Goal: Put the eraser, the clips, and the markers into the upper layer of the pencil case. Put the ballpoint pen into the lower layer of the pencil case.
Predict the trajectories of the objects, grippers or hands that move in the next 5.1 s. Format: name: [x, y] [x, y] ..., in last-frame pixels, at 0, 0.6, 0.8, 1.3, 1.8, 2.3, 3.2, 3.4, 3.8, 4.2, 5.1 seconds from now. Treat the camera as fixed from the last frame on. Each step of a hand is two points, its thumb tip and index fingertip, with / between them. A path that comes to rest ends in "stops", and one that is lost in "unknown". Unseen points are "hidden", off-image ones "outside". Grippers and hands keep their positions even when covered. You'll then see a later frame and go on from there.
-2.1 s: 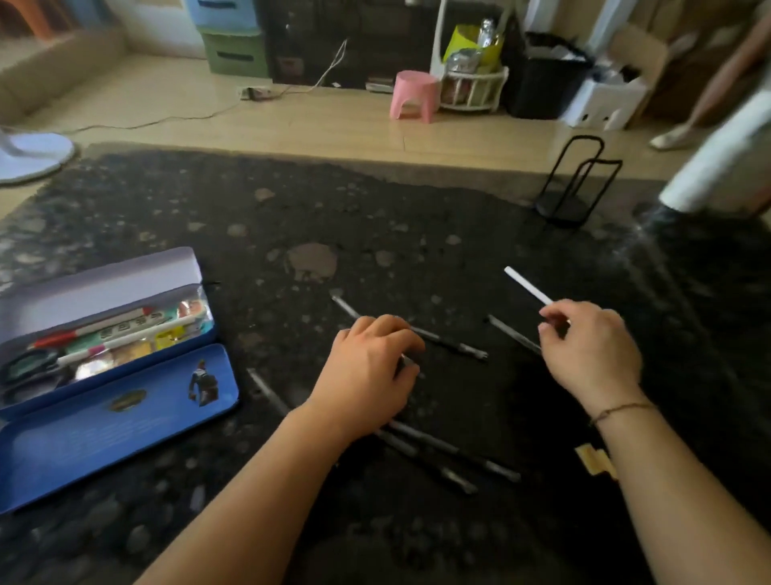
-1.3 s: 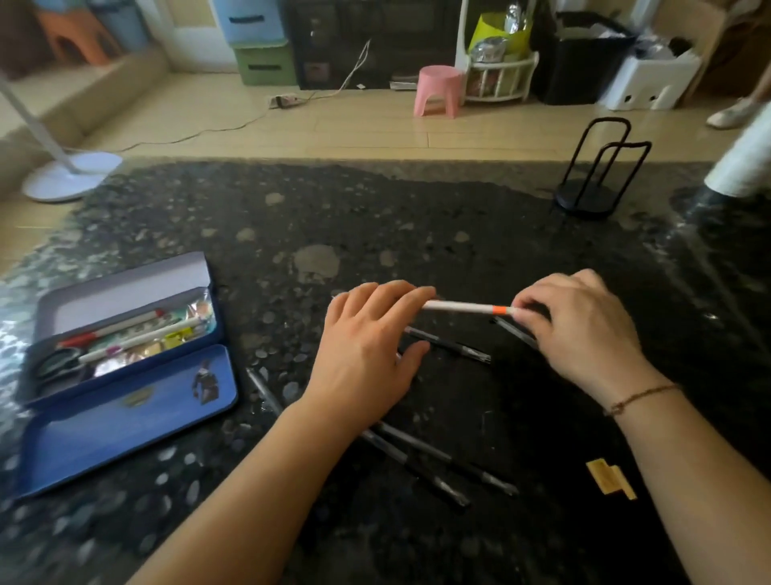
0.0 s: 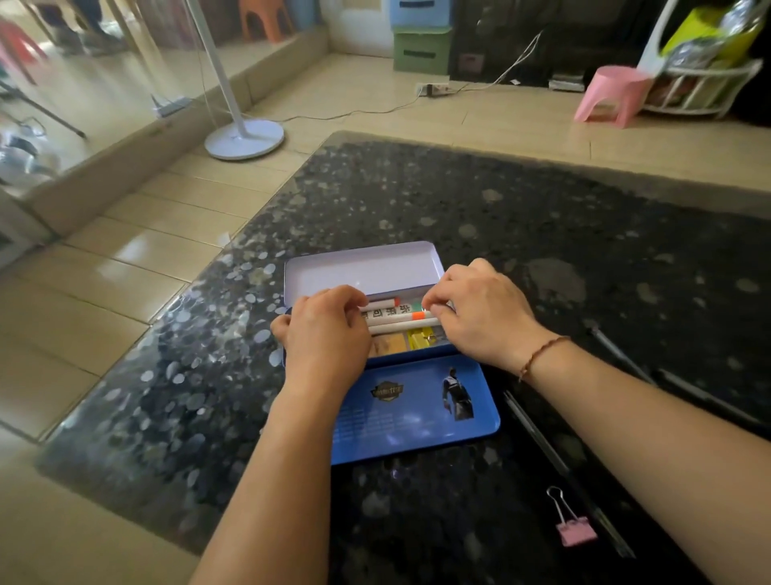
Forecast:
pink binder clip: [575, 528] [575, 528] [575, 528] [575, 528] [580, 531] [557, 535] [521, 444] [480, 377] [441, 290] [435, 298] [443, 303]
left hand: [344, 303]/[368, 296] [489, 332]/[496, 314] [614, 396]/[632, 385] [619, 370]/[653, 364] [595, 523]/[567, 506] [557, 518]/[549, 491] [522, 446]/[515, 449] [478, 376]/[473, 384] [405, 315]/[403, 296] [399, 313]/[402, 298] [510, 396]/[530, 372]
right hand: [431, 295]/[420, 301] [657, 352]/[640, 338] outside outside outside [671, 509]/[651, 484] [533, 476]/[538, 466] [481, 393]/[486, 382] [438, 291]/[440, 286] [436, 294]/[430, 284] [507, 296]/[496, 287]

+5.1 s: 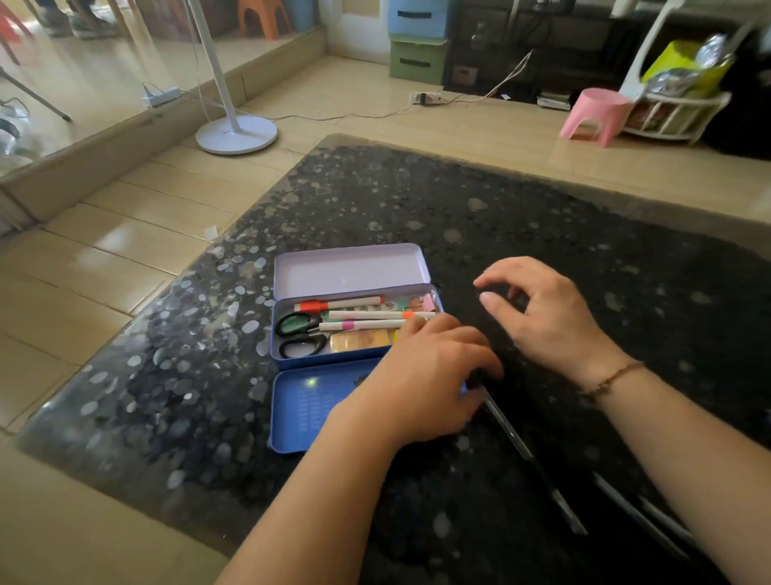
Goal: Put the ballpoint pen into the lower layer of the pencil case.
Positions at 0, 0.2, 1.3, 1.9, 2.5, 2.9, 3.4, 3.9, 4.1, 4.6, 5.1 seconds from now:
black and clear ballpoint pen: [530, 458] [533, 474] [388, 390] [414, 387] [414, 387] [414, 387] [414, 387] [414, 387] [414, 387] hidden hidden
black and clear ballpoint pen: [644, 521] [644, 521] [644, 521] [666, 533] [431, 410] [437, 419] [447, 431] [447, 431] [447, 431] hidden hidden
black and clear ballpoint pen: [675, 527] [675, 527] [675, 527] [675, 527] [675, 527] [675, 527] outside outside [731, 472] [741, 556] outside
black and clear ballpoint pen: [610, 384] [610, 384] [610, 384] [610, 384] [610, 384] [610, 384] [614, 388] [656, 447] [588, 456] [499, 414] [507, 415]
black and clear ballpoint pen: [699, 420] [699, 420] [699, 420] [699, 420] [699, 420] [699, 420] [699, 420] [699, 420] [699, 420] [699, 420] [688, 446]
blue pencil case tray: [355, 400] [355, 400] [355, 400] [372, 399] [408, 416] [460, 417] stops
left hand: [484, 389]/[503, 368] [523, 483]/[550, 450] [411, 416]/[413, 401] [322, 453]/[312, 390] [365, 441]/[373, 408] [557, 380]/[571, 345] [634, 422]/[644, 398] [673, 459]/[678, 447] [618, 478]/[614, 460] [503, 425]/[494, 405] [713, 474]/[714, 427]
right hand: [485, 298]/[476, 288] [656, 418]/[647, 400] outside/[729, 584] [673, 570]/[714, 573] [445, 415]/[453, 409] outside outside outside [688, 462]/[691, 457] [564, 411]/[565, 399] [741, 470]/[732, 458]

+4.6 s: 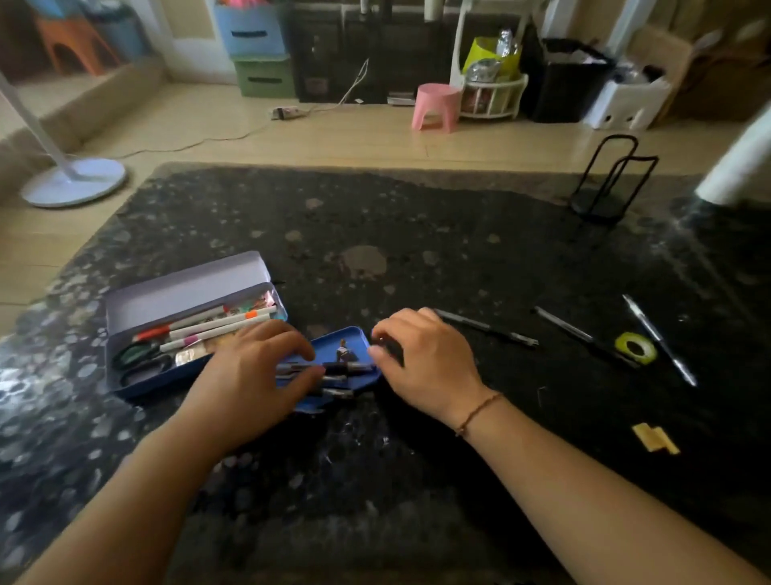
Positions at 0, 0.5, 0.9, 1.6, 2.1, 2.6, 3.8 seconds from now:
black and clear ballpoint pen: [392, 401] [334, 470] [334, 470] [241, 498] [278, 426] [303, 369] hidden
black and clear ballpoint pen: [485, 327] [477, 347] [339, 345] hidden hidden hidden hidden
black and clear ballpoint pen: [587, 338] [587, 338] [587, 336] [326, 365] [334, 366] [334, 366] hidden
black and clear ballpoint pen: [659, 340] [659, 340] [659, 340] [659, 340] [631, 314] [600, 286] hidden
blue pencil case tray: [301, 376] [301, 376] [301, 376] [301, 376] [301, 376] [301, 376] [472, 391]
left hand: [322, 375]/[315, 362] [480, 360]/[480, 327] [357, 346]/[355, 340] [303, 476]/[278, 441] [300, 442]/[296, 429] [329, 360]/[313, 327] [496, 428]/[491, 342]
right hand: [374, 349]/[377, 341] [496, 350]/[493, 344] [591, 351]/[600, 340] [339, 365]/[338, 356] unknown

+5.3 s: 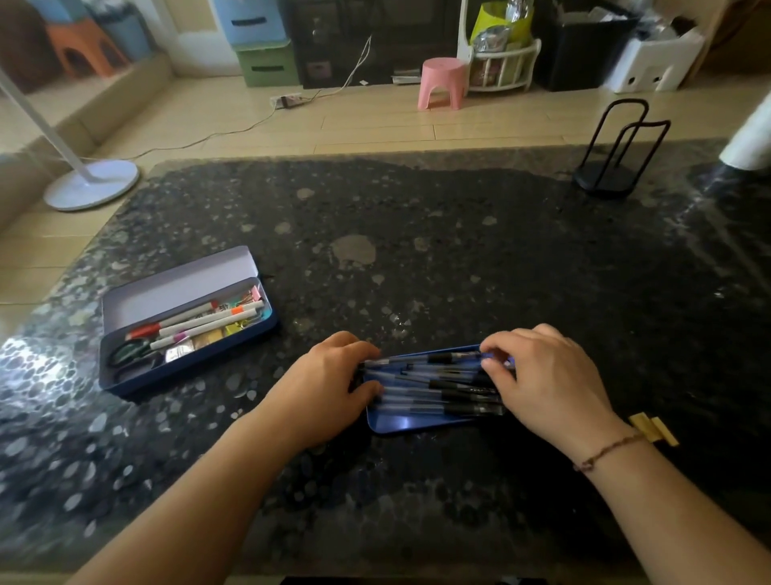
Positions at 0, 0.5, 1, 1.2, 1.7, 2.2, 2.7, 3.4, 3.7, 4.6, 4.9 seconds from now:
left hand: [380, 382]/[386, 352] [379, 361]/[387, 357] [380, 361]/[388, 362] [389, 365]/[392, 358] [397, 357]/[395, 362] [464, 341]/[469, 325] [416, 340]/[408, 336] [404, 366]/[406, 358] [393, 363]/[401, 355] [417, 374]/[420, 351] [405, 366]/[412, 356]
right hand: [482, 356]/[476, 346] [497, 355]/[489, 347] [485, 355]/[484, 347] [489, 363]/[482, 351] [473, 365]/[474, 355] [468, 318]/[467, 288] [466, 346]/[455, 340] [494, 355]/[498, 358] [491, 371]/[489, 358] [483, 373]/[482, 371] [483, 381]/[493, 378]

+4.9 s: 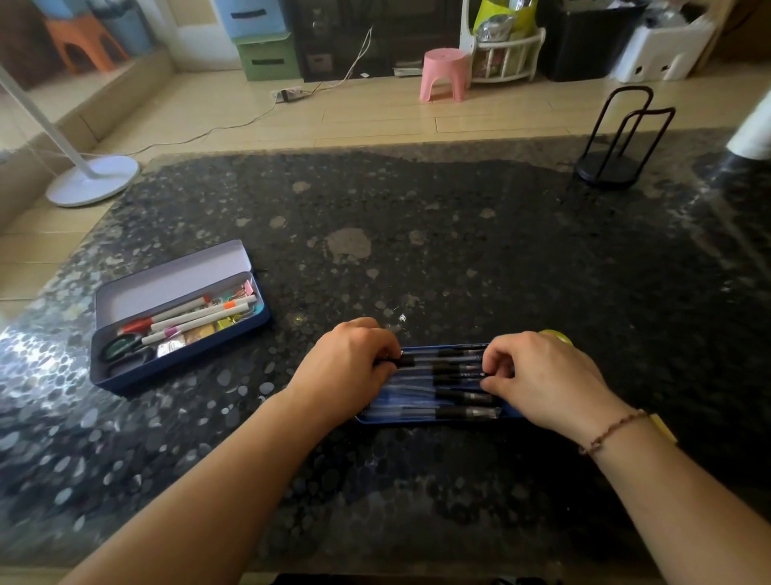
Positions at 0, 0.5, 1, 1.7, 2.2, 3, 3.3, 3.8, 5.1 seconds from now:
left hand: [396, 361]/[404, 351] [451, 336]/[460, 300] [405, 337]/[395, 329] [403, 368]/[401, 366] [410, 387]/[412, 380] [410, 379]/[401, 379] [425, 362]/[421, 354] [404, 299]/[408, 271] [399, 394]/[406, 391]
right hand: [476, 377]/[486, 374] [462, 313]/[468, 300] [452, 352]/[441, 336] [493, 394]/[493, 385] [479, 390]/[485, 388] [480, 409]/[486, 404] [493, 371]/[495, 368] [432, 362]/[434, 330] [473, 410]/[480, 402]

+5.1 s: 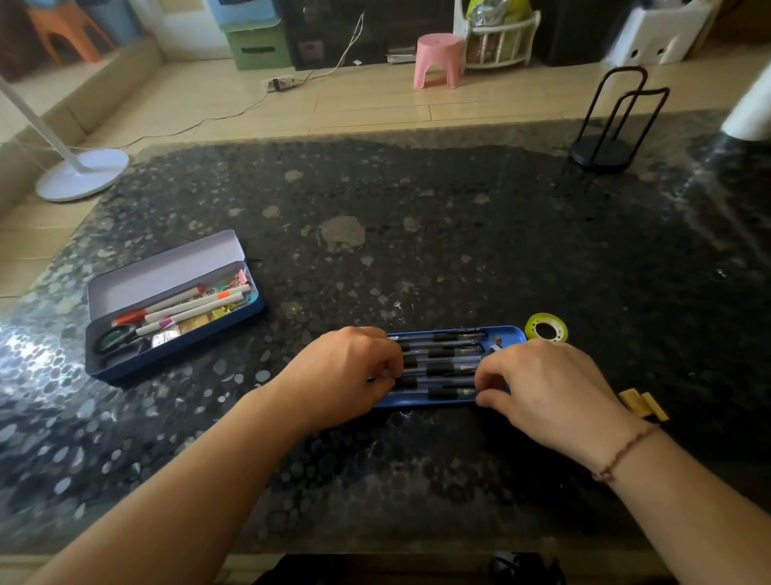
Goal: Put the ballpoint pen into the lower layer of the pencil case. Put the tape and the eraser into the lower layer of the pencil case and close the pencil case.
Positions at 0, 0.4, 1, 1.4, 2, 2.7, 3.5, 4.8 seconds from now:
yellow-green tape roll: [546, 329] [546, 329] [546, 329] [548, 327] [492, 341] [498, 346] stops
small tan eraser: [635, 403] [635, 403] [635, 403] [635, 403] [635, 403] [566, 393] [494, 383] [495, 381]
small tan eraser: [655, 406] [655, 406] [655, 406] [655, 406] [655, 406] [599, 391] [537, 374] [514, 374]
left hand: [394, 378]/[401, 375] [402, 392]/[408, 386] [394, 378]/[393, 381] [461, 395]/[458, 314] [453, 396]/[447, 306] [655, 434]/[664, 382] [516, 390]/[500, 376] [502, 380]/[499, 346]
right hand: [468, 392]/[475, 384] [468, 392]/[473, 385] [468, 377]/[475, 373] [540, 351]/[546, 308] [488, 362]/[488, 342] [653, 431]/[638, 400] [532, 388]/[529, 373] [513, 378]/[502, 370]

